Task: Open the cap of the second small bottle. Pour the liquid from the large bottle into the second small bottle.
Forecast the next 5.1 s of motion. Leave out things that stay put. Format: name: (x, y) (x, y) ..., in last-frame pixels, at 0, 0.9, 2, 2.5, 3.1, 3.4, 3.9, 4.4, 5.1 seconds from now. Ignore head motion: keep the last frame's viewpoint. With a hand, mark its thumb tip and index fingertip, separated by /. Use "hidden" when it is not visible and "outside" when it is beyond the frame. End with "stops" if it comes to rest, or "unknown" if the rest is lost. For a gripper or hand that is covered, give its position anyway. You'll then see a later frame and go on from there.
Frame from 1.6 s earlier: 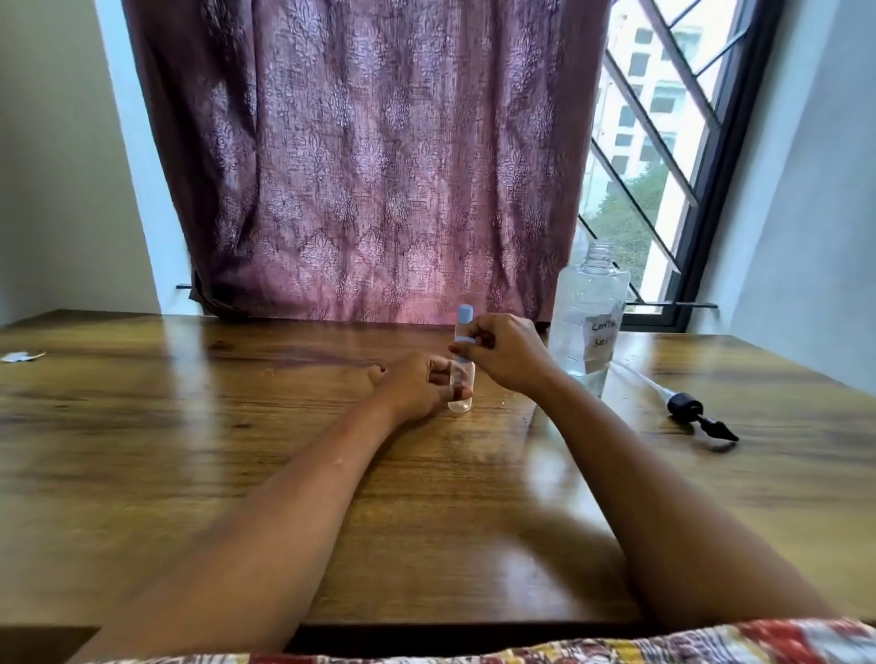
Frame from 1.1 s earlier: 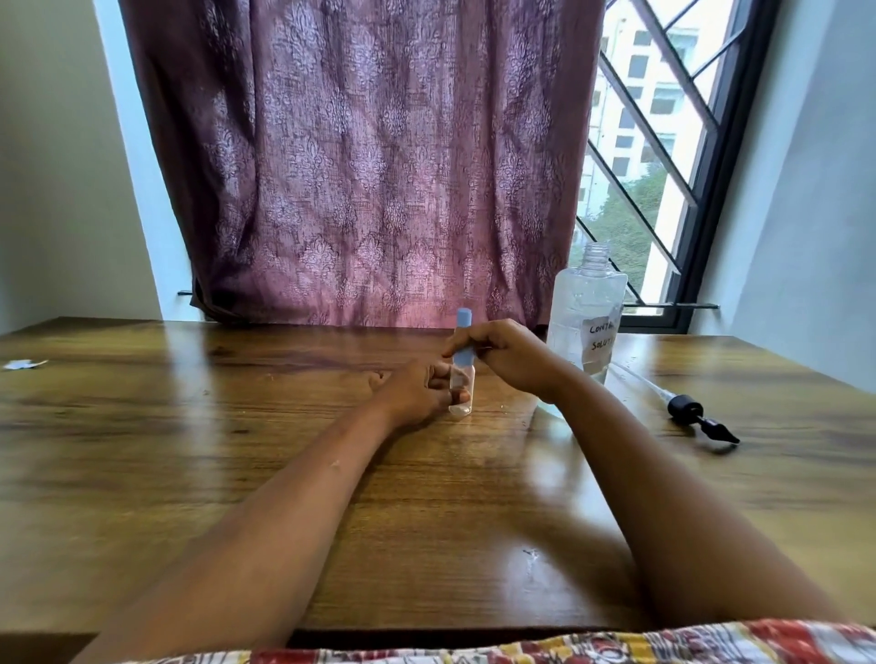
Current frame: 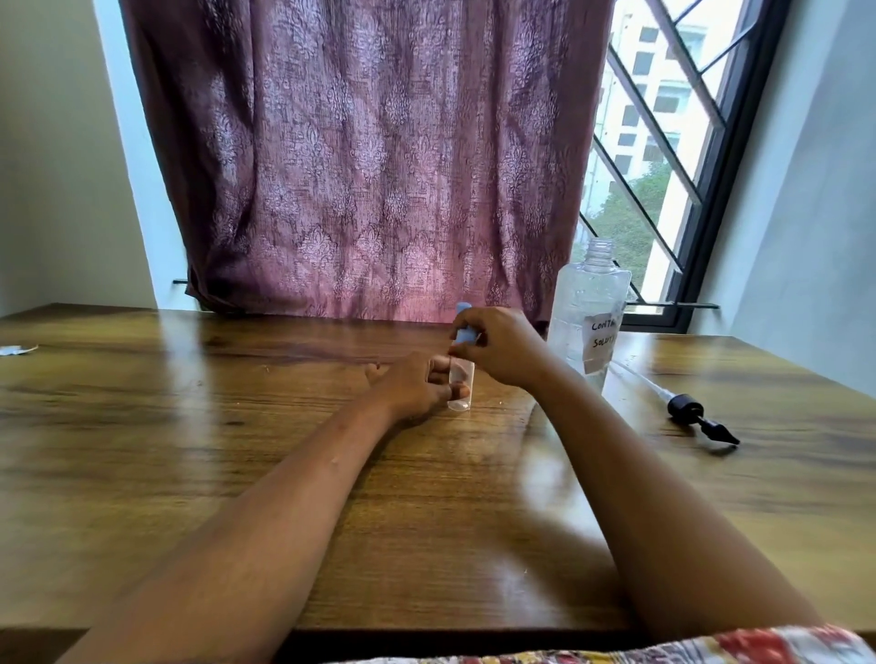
small clear bottle: (461, 383) (451, 375) (449, 374) (443, 372) stops
small blue cap: (465, 337) (486, 390) stops
large clear labelled bottle: (587, 326) (587, 326) (555, 312) (548, 339) (537, 346) (538, 345) (540, 342) (540, 339) (542, 335)
left hand: (470, 384)/(463, 373) (468, 370)/(446, 349) (465, 364)/(444, 342) (452, 365)/(438, 344) (449, 357)/(433, 339) stops
right hand: (448, 346)/(451, 335) (480, 366)/(489, 360) (520, 342)/(576, 251) (517, 365)/(516, 283) (524, 370)/(487, 298) (526, 371)/(485, 297) (534, 364)/(482, 298) (536, 357)/(482, 296) (536, 354)/(480, 296)

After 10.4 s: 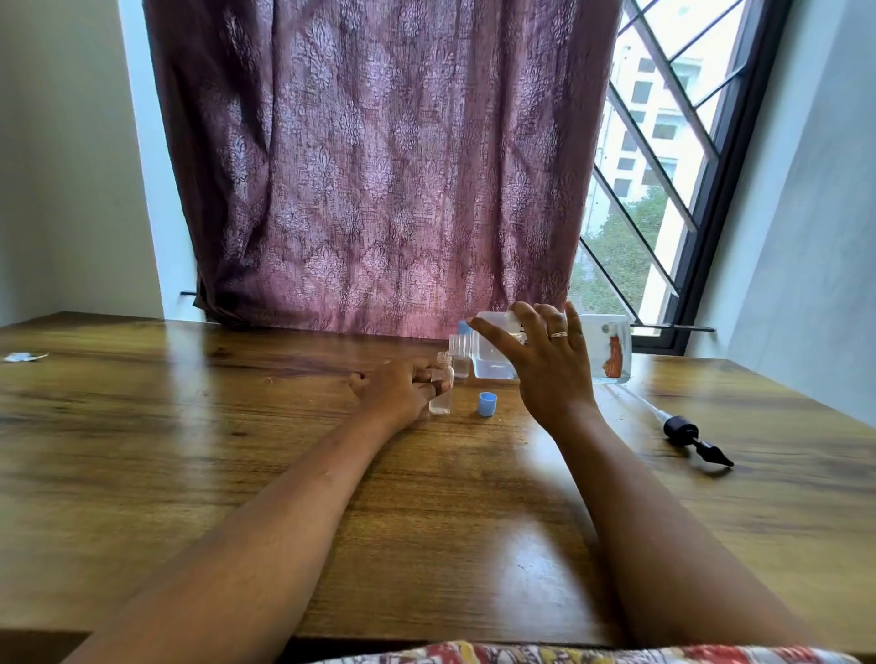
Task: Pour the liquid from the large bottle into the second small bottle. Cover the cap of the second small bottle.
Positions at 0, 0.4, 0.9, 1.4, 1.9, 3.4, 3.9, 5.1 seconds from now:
right hand: (538, 359)/(479, 310) (540, 361)/(480, 313) (540, 361)/(479, 312) (540, 361)/(480, 312) (537, 360)/(478, 311) (538, 359)/(478, 310) (540, 362)/(480, 311) (508, 340)/(590, 276)

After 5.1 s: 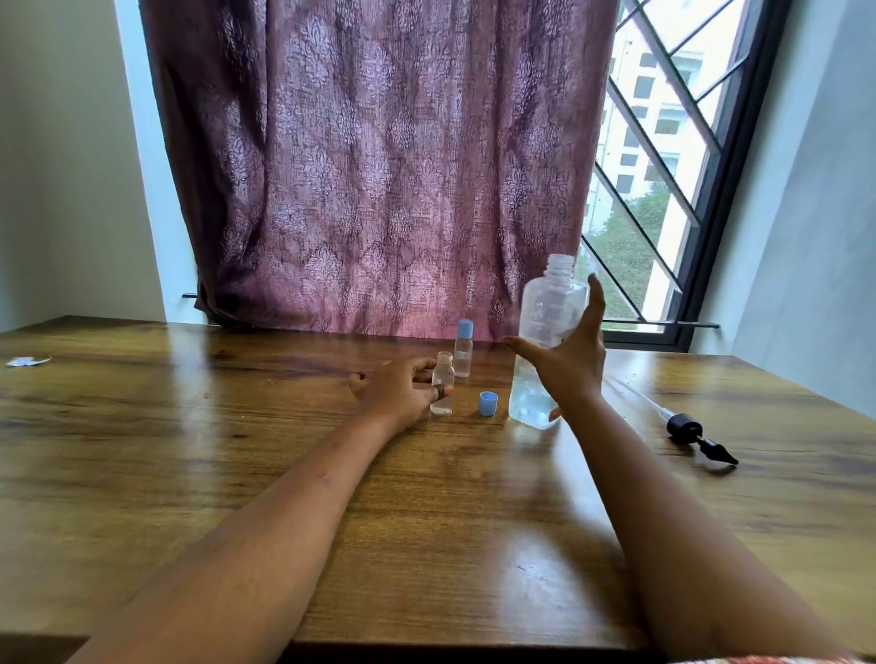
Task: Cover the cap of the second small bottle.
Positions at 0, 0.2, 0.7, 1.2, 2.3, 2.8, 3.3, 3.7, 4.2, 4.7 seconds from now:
small blue cap: (489, 404) (489, 404) (489, 404) (475, 416) (464, 346) (453, 359) stops
left hand: (451, 379)/(433, 356) (451, 376)/(435, 357) (454, 378)/(433, 363) (441, 410)/(440, 377) (461, 404)/(453, 379) (459, 402)/(457, 377) (462, 407)/(458, 388) (464, 408)/(462, 384) stops
right hand: (508, 339)/(590, 274) (514, 342)/(587, 281) (481, 352)/(464, 343) (477, 407)/(479, 406) (455, 351)/(465, 339) (459, 357)/(448, 341) (435, 359)/(471, 354) (450, 357)/(445, 345) (461, 357)/(439, 346) (460, 352)/(443, 346)

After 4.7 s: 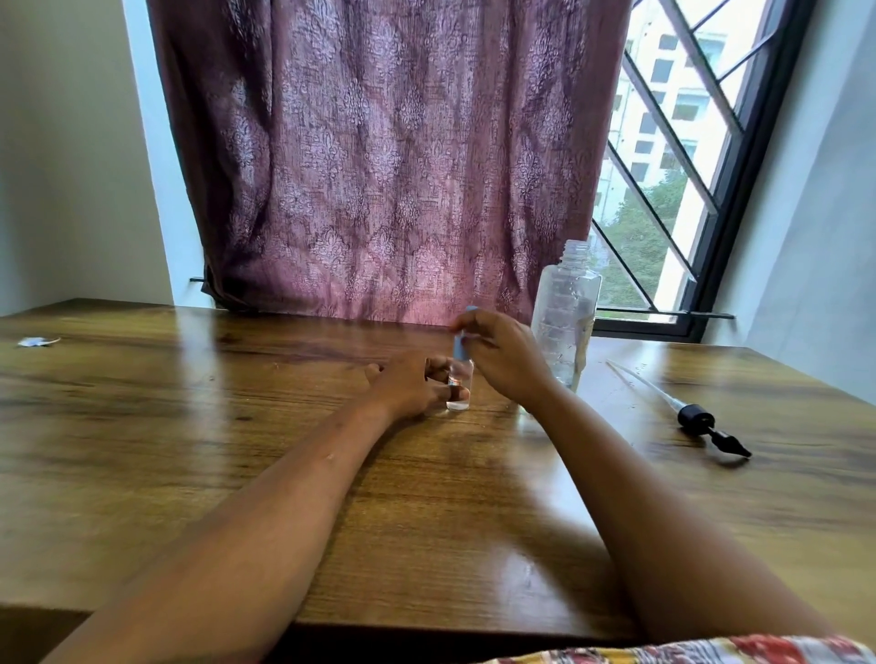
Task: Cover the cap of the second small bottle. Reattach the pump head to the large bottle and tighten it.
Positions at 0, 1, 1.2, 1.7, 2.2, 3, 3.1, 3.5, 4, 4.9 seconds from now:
small clear bottle: (460, 383) (469, 374) (461, 366) (466, 362) (459, 356) (429, 348) stops
small blue cap: (460, 346) (473, 337) (463, 329) (467, 320) (462, 325) (434, 319) stops
small clear bottle with blue cap: (471, 309) (471, 309) (471, 309) (471, 309) (471, 309) (471, 309) (471, 309) (471, 309) (460, 334) (456, 342)
left hand: (471, 389)/(465, 367) (482, 396)/(477, 369) (471, 389)/(469, 365) (465, 386)/(473, 366) (482, 376)/(461, 365) (397, 363)/(407, 335) (403, 362)/(411, 337) (401, 366)/(410, 342) (404, 366)/(417, 347) (415, 370)/(421, 353)
right hand: (466, 338)/(449, 331) (467, 312)/(464, 319) (466, 331)/(457, 315) (466, 325)/(458, 310) (448, 332)/(468, 315) (422, 347)/(431, 347) (423, 344)/(428, 344) (468, 337)/(487, 320) (453, 348)/(468, 337) (438, 371)/(470, 338)

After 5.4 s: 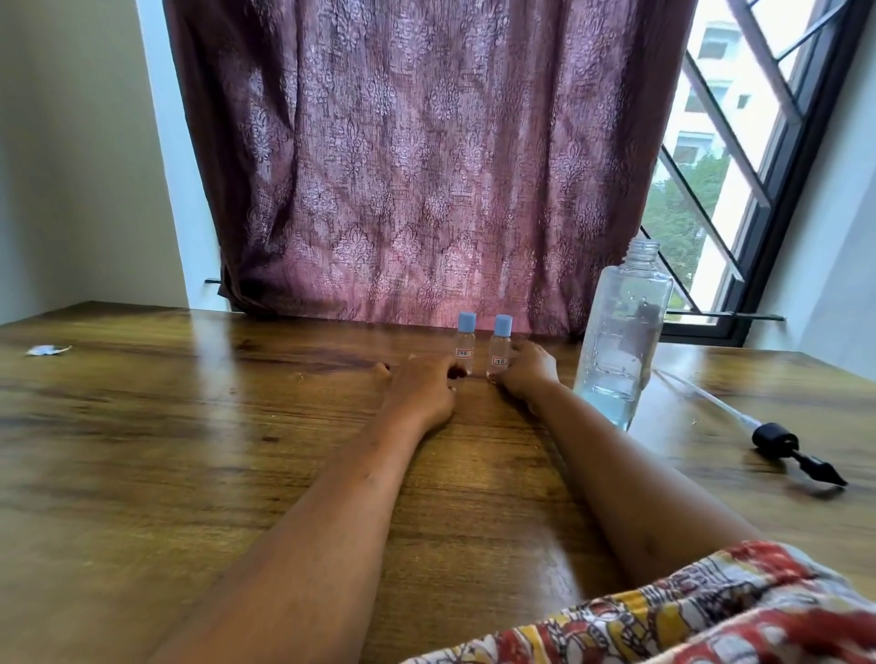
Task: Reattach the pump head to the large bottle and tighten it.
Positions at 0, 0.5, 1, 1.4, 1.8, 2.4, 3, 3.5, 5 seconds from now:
large clear labelled bottle: (624, 338) (624, 338) (624, 338) (624, 341) (596, 335) (590, 338) (615, 340) (602, 344) (601, 343)
black pump head with tube: (775, 441) (775, 441) (719, 417) (759, 365) (841, 192) outside (682, 192) (643, 235) (625, 240)
left hand: (456, 379)/(464, 361) (484, 382)/(488, 360) (608, 396)/(553, 333) (655, 380)/(582, 341) (614, 368)/(566, 333) (606, 370)/(564, 336) (618, 386)/(591, 338) (616, 369)/(575, 331) (611, 360)/(561, 323)
right hand: (493, 372)/(508, 354) (553, 385)/(542, 390) (743, 453)/(721, 429) (748, 371)/(787, 338) (832, 182)/outside outside (664, 189)/(704, 118) (612, 226)/(627, 244) (618, 242)/(602, 223)

